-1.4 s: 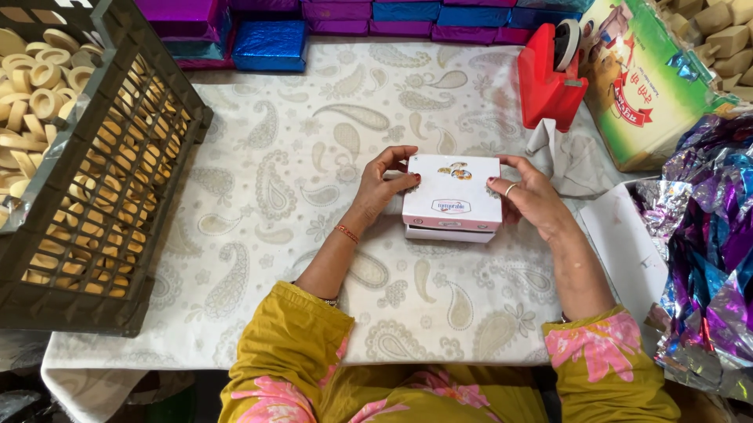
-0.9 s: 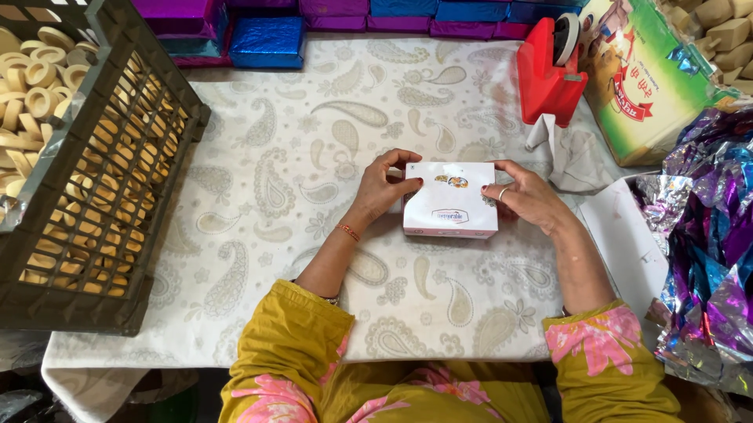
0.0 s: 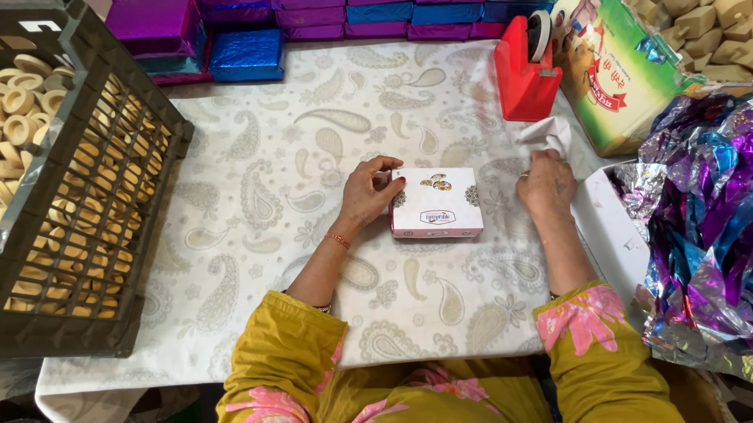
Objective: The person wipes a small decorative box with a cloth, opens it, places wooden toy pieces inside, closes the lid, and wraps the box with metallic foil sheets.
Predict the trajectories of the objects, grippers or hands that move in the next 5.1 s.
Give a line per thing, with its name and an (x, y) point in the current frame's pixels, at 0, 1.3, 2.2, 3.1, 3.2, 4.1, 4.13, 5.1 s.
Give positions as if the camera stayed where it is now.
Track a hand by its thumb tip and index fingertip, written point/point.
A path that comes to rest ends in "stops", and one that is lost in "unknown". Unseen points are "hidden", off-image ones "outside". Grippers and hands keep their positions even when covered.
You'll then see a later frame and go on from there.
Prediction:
small white and pink decorative box: (437, 202) (436, 202) (428, 215) (435, 207) (436, 206) (436, 194) (441, 193) (446, 194)
white wiping cloth: (546, 140) (475, 135) (423, 175) (453, 174) (452, 172) hidden hidden (505, 145)
left hand: (403, 182)/(400, 165) (415, 194)/(409, 167) (418, 193)/(413, 162) (418, 243)/(418, 161) (420, 243)/(419, 160) (434, 231)/(400, 145) (433, 232)/(401, 145) (426, 239)/(402, 146)
right hand: (524, 175)/(531, 158) (486, 174)/(481, 161) (452, 198)/(442, 190) (454, 186)/(454, 167) (455, 184)/(457, 164) (442, 191)/(435, 157) (451, 187)/(444, 154) (496, 157)/(491, 139)

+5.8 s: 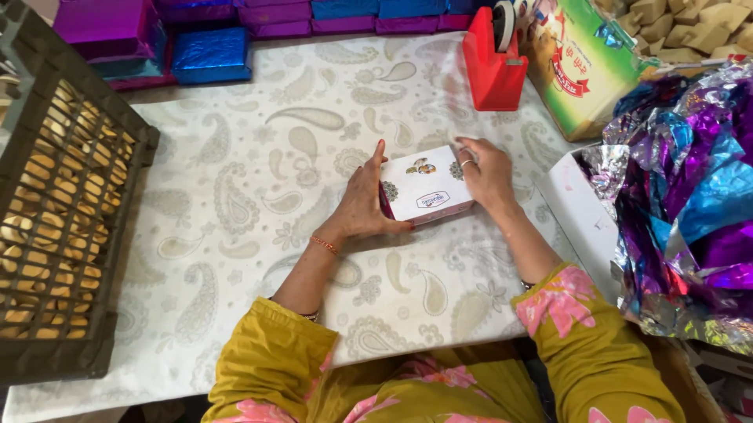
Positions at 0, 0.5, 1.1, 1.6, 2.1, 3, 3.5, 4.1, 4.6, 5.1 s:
small white and pink decorative box: (426, 186) (418, 190) (423, 191) (417, 190) (396, 174) (433, 184) (374, 165) (428, 180) (391, 160) (430, 190)
white wiping cloth: (459, 148) (429, 146) (449, 150) (442, 144) (442, 165) (432, 186) (426, 199) (435, 194) stops
left hand: (409, 230)/(378, 140) (405, 223)/(374, 139) (406, 187)/(382, 161) (401, 183)/(386, 163) (370, 168)/(361, 159) (407, 189)/(386, 158) (366, 166)/(331, 147) (409, 189)/(373, 149) (378, 167)/(345, 150) (419, 197)/(389, 164)
right hand: (458, 154)/(454, 137) (426, 174)/(421, 150) (448, 154)/(448, 147) (444, 149)/(436, 143) (448, 152)/(429, 145) (465, 139)/(436, 141) (422, 172)/(406, 155) (470, 143)/(449, 145) (446, 156)/(426, 147) (464, 147)/(433, 153)

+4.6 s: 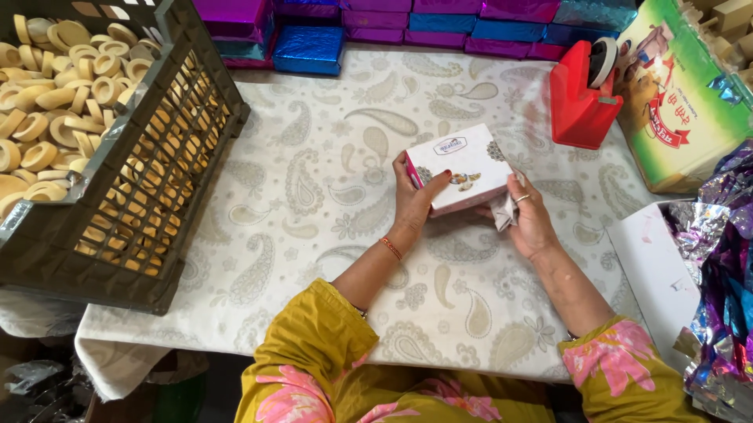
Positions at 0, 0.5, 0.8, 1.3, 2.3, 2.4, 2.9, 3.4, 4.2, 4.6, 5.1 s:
small white and pink decorative box: (460, 169) (492, 206) (457, 177) (480, 196) (477, 191) (477, 194) (475, 195) (459, 175) (476, 184) (452, 172) (495, 204)
white wiping cloth: (506, 208) (503, 211) (501, 214) (534, 182) (533, 150) (465, 172) (506, 178) (509, 183) (516, 186) (504, 192) (542, 181)
left hand: (447, 173)/(416, 152) (482, 210)/(455, 173) (456, 188)/(416, 156) (447, 179)/(422, 145) (457, 190)/(436, 165) (455, 197)/(439, 167) (464, 193)/(443, 170) (447, 173)/(426, 159) (464, 194)/(432, 153) (440, 169)/(399, 146) (473, 203)/(451, 160)
right hand: (517, 175)/(497, 163) (537, 170)/(502, 170) (500, 181)/(482, 172) (523, 171)/(506, 166) (503, 192)/(516, 160) (460, 219)/(468, 175) (510, 174)/(512, 153) (510, 176)/(497, 164) (515, 173)/(495, 167) (492, 187)/(483, 170) (535, 170)/(521, 168)

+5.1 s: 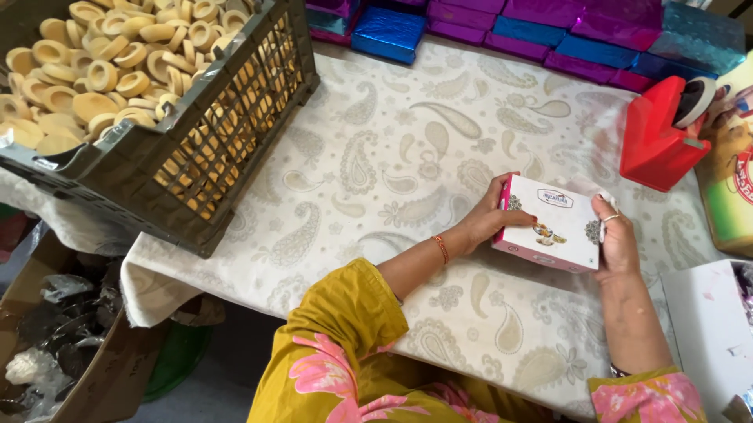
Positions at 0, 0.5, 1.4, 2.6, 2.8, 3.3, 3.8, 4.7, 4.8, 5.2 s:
small white and pink decorative box: (549, 224) (517, 182) (530, 215) (523, 201) (520, 197) (517, 197) (517, 199) (515, 217) (517, 213) (523, 200)
white wiping cloth: (605, 211) (577, 201) (572, 185) (578, 195) (574, 190) (569, 187) (575, 194) (556, 164) (577, 162) (574, 188)
left hand: (530, 219)/(513, 171) (504, 185)/(475, 157) (524, 212)/(500, 181) (508, 191)/(488, 163) (507, 190)/(482, 154) (503, 186)/(481, 154) (504, 189)/(482, 155) (511, 207)/(500, 184) (513, 205)/(501, 183) (509, 195)/(496, 162)
right hand: (600, 198)/(584, 194) (584, 197)/(568, 190) (563, 203)/(568, 181) (581, 192)/(571, 182) (573, 191)/(560, 188) (570, 188)/(555, 190) (573, 189)/(564, 200) (529, 200)/(544, 170) (548, 195)/(563, 169) (574, 195)/(565, 185)

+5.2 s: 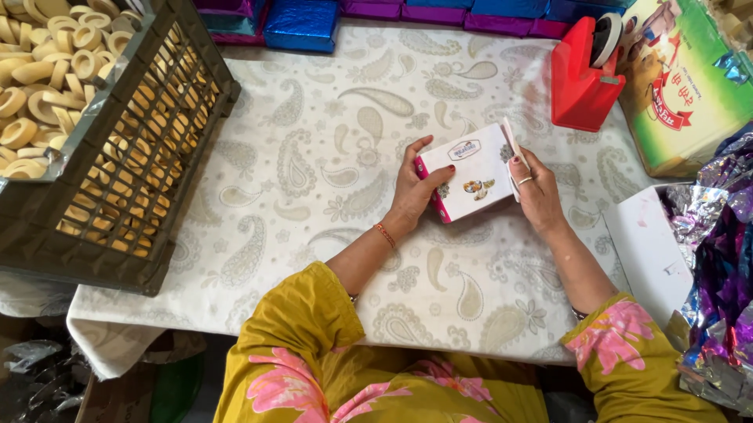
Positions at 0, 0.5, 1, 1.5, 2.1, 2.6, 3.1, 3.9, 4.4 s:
small white and pink decorative box: (468, 173) (488, 183) (465, 190) (462, 173) (476, 180) (470, 176) (467, 180) (458, 170) (457, 172)
white wiping cloth: (513, 150) (533, 139) (499, 153) (509, 152) (515, 146) (519, 132) (512, 140) (556, 159) (556, 159)
left hand: (452, 171)/(435, 140) (451, 173)/(444, 165) (455, 182)/(438, 144) (435, 160)/(417, 151) (460, 189)/(437, 145) (456, 185)/(426, 144) (460, 187)/(432, 149) (445, 170)/(408, 135) (427, 167)/(405, 137)
right hand: (515, 158)/(507, 149) (532, 152)/(521, 146) (504, 167)/(482, 162) (506, 167)/(499, 159) (526, 155)/(502, 154) (492, 177)/(507, 150) (500, 165)/(505, 143) (475, 192)/(486, 155) (477, 199)/(501, 143)

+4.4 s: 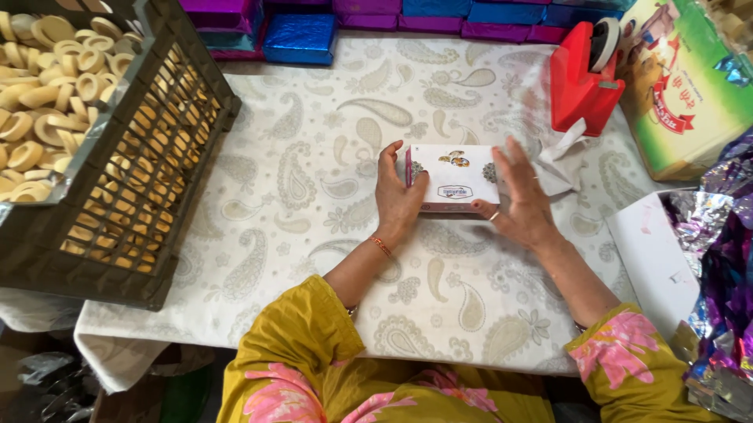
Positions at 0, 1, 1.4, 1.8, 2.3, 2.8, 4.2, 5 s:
bunch of metallic foil sheets: (720, 264) (720, 264) (720, 264) (720, 264) (720, 264) (720, 264) outside outside
left hand: (423, 173)/(400, 144) (434, 173)/(416, 147) (419, 159)/(408, 143) (417, 162)/(407, 143) (407, 159)/(396, 140) (405, 165)/(398, 146) (404, 165)/(400, 149) (407, 161)/(398, 138)
right hand: (472, 205)/(496, 149) (505, 184)/(505, 153) (509, 179)/(505, 154) (509, 174)/(502, 156) (512, 168)/(511, 151) (509, 255)/(499, 230) (655, 287)/(711, 257) outside

